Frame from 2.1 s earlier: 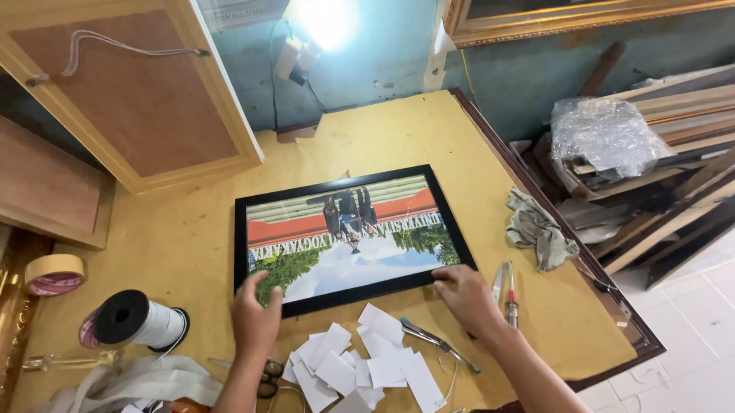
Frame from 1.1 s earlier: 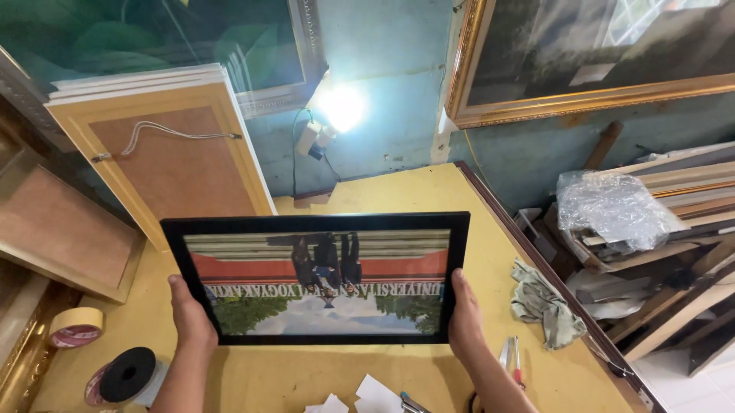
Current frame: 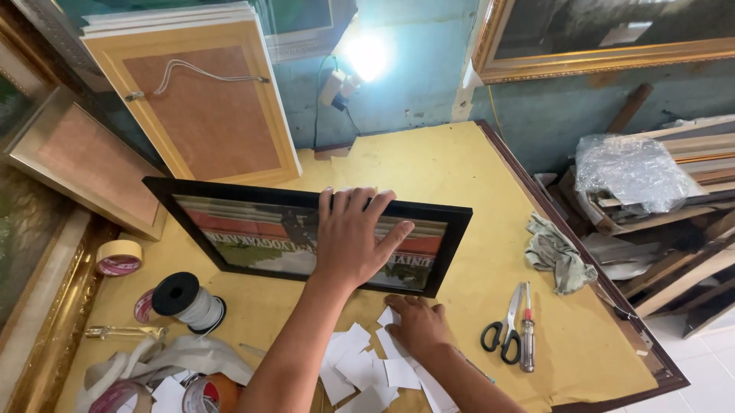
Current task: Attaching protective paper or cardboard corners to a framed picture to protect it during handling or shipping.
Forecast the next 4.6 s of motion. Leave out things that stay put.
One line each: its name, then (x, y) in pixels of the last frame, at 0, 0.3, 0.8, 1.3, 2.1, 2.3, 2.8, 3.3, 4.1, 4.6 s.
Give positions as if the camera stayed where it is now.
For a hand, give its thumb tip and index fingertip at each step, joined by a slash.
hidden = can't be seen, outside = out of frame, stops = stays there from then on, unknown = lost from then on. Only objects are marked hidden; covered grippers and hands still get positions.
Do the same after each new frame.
white paper card: (388, 319) (407, 317) (488, 323) (500, 309) (524, 234) (502, 221) (474, 239) (464, 229) (459, 229) (466, 245)
left hand: (410, 224)/(392, 196) (408, 229)/(394, 201) (413, 228)/(397, 205) (411, 233)/(399, 211) (465, 233)/(446, 222) (455, 206)/(451, 225) (463, 219)/(461, 232) (464, 233)/(450, 218) (469, 232)/(452, 227) (468, 245)/(460, 236)
right hand: (393, 325)/(388, 301) (411, 298)/(408, 299) (496, 296)/(499, 294) (507, 281)/(491, 268) (553, 225)/(546, 247) (559, 251)/(520, 225) (470, 244)/(479, 241) (466, 237)/(478, 235) (461, 241)/(465, 227) (451, 295)/(460, 277)

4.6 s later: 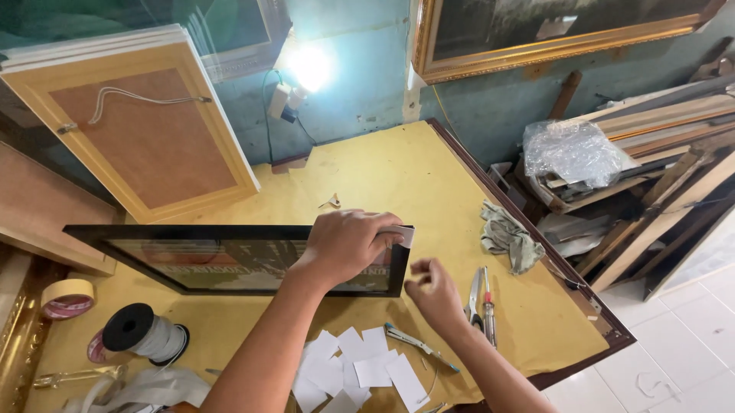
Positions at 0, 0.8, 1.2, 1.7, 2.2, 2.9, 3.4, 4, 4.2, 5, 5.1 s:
black-framed photo: (258, 262) (228, 299) (232, 320) (233, 317) (232, 317) (228, 318) (226, 319) (249, 262) (259, 263) (263, 250) (263, 249)
metal stapler with blue tips: (420, 346) (451, 299) (435, 331) (427, 341) (425, 347) (419, 338) (419, 345) (432, 286) (439, 268) (438, 263) (425, 264)
white paper card: (401, 235) (397, 321) (395, 372) (394, 372) (396, 371) (391, 372) (392, 373) (387, 286) (400, 271) (401, 240) (400, 240)
left hand: (402, 235)/(398, 227) (389, 317)/(389, 302) (385, 357)/(387, 348) (377, 357)/(387, 347) (378, 354)/(388, 347) (376, 349)/(383, 348) (376, 351)/(381, 348) (382, 288)/(390, 275) (395, 263)/(390, 265) (408, 220)/(387, 237) (406, 215)/(389, 235)
right hand: (405, 286)/(413, 268) (447, 309)/(438, 283) (420, 368)/(412, 314) (421, 364)/(408, 327) (409, 356)/(406, 332) (428, 363)/(397, 326) (425, 363)/(396, 333) (397, 297)/(404, 279) (409, 272)/(409, 264) (410, 259)/(419, 233) (401, 256)/(402, 225)

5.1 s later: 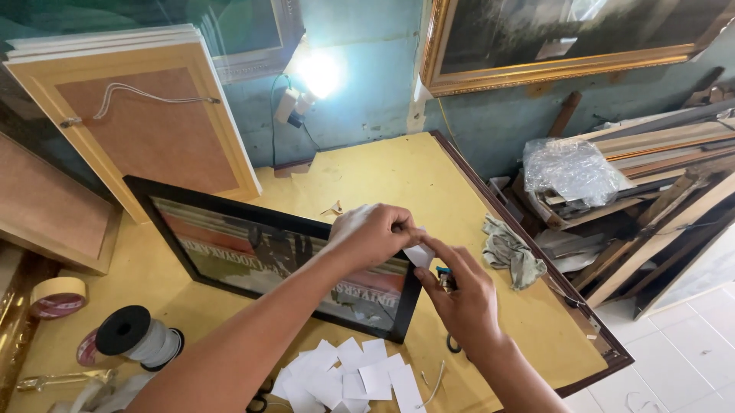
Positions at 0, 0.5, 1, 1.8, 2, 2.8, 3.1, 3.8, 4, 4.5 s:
black-framed photo: (279, 258) (274, 264) (250, 282) (241, 319) (242, 323) (237, 323) (234, 321) (233, 322) (233, 321) (273, 272)
metal stapler with blue tips: (446, 280) (436, 275) (447, 295) (401, 365) (401, 370) (411, 319) (378, 356) (377, 362) (376, 362) (444, 262)
white paper card: (419, 254) (414, 266) (413, 311) (391, 386) (393, 388) (383, 384) (385, 391) (382, 384) (382, 380) (410, 261)
left hand: (427, 229)/(408, 248) (420, 235)/(403, 240) (403, 313)/(399, 301) (385, 384)/(380, 363) (384, 388)/(379, 368) (379, 393)/(366, 368) (377, 394)/(367, 364) (373, 397)/(373, 342) (375, 392)/(374, 343) (337, 263)/(332, 222)
right hand: (420, 270)/(423, 238) (418, 275)/(417, 256) (414, 331)/(414, 286) (375, 393)/(384, 355) (374, 398)/(386, 361) (398, 315)/(407, 338) outside/(363, 348) (375, 385)/(369, 357) (374, 381)/(373, 358) (411, 269)/(417, 255)

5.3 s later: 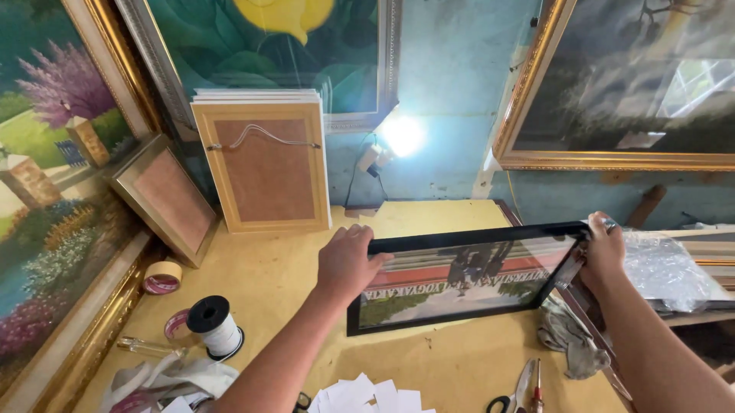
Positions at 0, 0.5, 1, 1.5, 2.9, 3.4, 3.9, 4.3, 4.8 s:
black-framed photo: (465, 279) (476, 289) (476, 293) (466, 292) (460, 283) (465, 286) (466, 291) (464, 314) (466, 332)
metal stapler with blue tips: (609, 226) (433, 358) (401, 398) (446, 307) (398, 304) (411, 298) (430, 297) (433, 321) (434, 364)
white paper card: (590, 223) (590, 233) (586, 243) (572, 239) (552, 227) (560, 232) (564, 250) (558, 264) (572, 287)
white paper card: hidden hidden outside (394, 313) (366, 288) (375, 294) (400, 312) (406, 350) (412, 386)
left hand: (393, 254)/(368, 249) (386, 280)/(371, 255) (377, 298)/(376, 308) (364, 301)/(380, 294) (384, 288)/(378, 286) (387, 295)/(383, 295) (393, 319)/(392, 307) (408, 357)/(403, 342) (413, 385)/(413, 370)
right hand: (594, 216)/(594, 214) (424, 370)/(423, 360) (393, 404)/(389, 400) (418, 326)/(421, 314) (392, 283)/(371, 272) (403, 298)/(389, 275) (414, 325)/(413, 294) (430, 341)/(422, 310) (422, 396)/(421, 353)

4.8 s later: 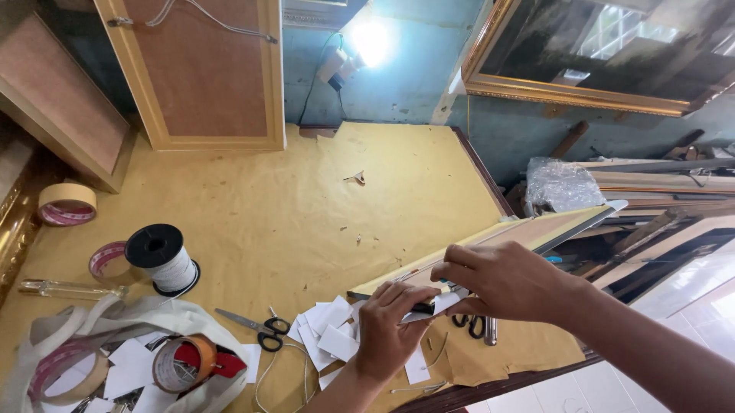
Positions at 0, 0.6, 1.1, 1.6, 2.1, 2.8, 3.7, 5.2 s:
black-framed photo: (494, 252) (495, 253) (495, 252) (495, 251) (495, 243) (471, 217) (494, 240) (503, 258)
metal stapler with blue tips: (454, 285) (451, 291) (441, 292) (438, 293) (441, 267) (426, 206) (424, 273) (422, 299)
white paper card: (617, 205) (616, 206) (613, 207) (614, 206) (613, 195) (582, 149) (624, 191) (626, 229)
white paper card: (434, 306) (437, 310) (437, 312) (437, 310) (433, 295) (387, 225) (416, 272) (434, 314)
left hand: (438, 306)/(437, 292) (442, 310)/(436, 296) (442, 313)/(435, 300) (440, 312)/(431, 301) (442, 299)/(429, 282) (380, 234)/(360, 247) (411, 281)/(399, 249) (421, 313)/(417, 305)
right hand: (445, 314)/(438, 276) (449, 319)/(437, 288) (460, 311)/(423, 283) (448, 312)/(420, 286) (442, 298)/(406, 254) (406, 220)/(406, 208) (430, 281)/(396, 275) (437, 326)/(412, 291)

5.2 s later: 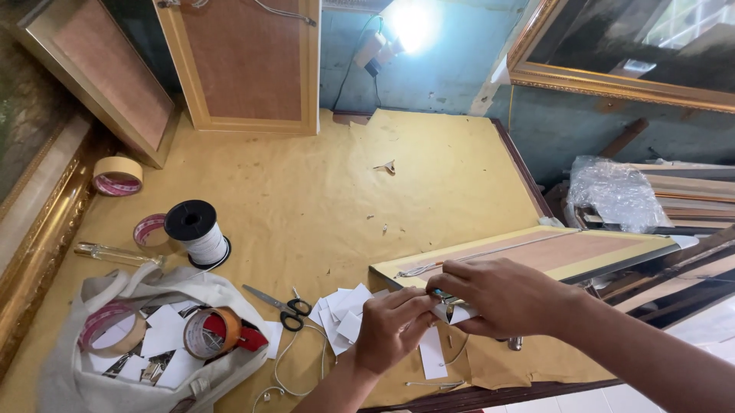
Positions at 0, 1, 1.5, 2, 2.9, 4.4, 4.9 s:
black-framed photo: (534, 262) (530, 263) (529, 261) (527, 261) (483, 181) (386, 218) (400, 216)
metal stapler with blue tips: (443, 296) (434, 289) (427, 304) (426, 303) (503, 131) (387, 307) (477, 315)
white paper card: (685, 242) (675, 245) (673, 246) (673, 245) (653, 152) (482, 278) hidden
white paper card: (454, 313) (450, 315) (448, 315) (446, 311) (420, 129) hidden hidden
white paper card: hidden hidden hidden hidden hidden (396, 342) (448, 291)
left hand: (440, 311)/(437, 302) (433, 311)/(434, 303) (430, 312)/(414, 277) (435, 311)/(420, 278) (370, 213)/(331, 202) (390, 195)/(368, 170) (467, 220)/(449, 178)
right hand: (456, 326)/(433, 287) (447, 338)/(429, 289) (453, 327)/(404, 294) (445, 325)/(404, 296) (491, 145)/(490, 130) (378, 337)/(378, 300) (465, 274)/(458, 268)

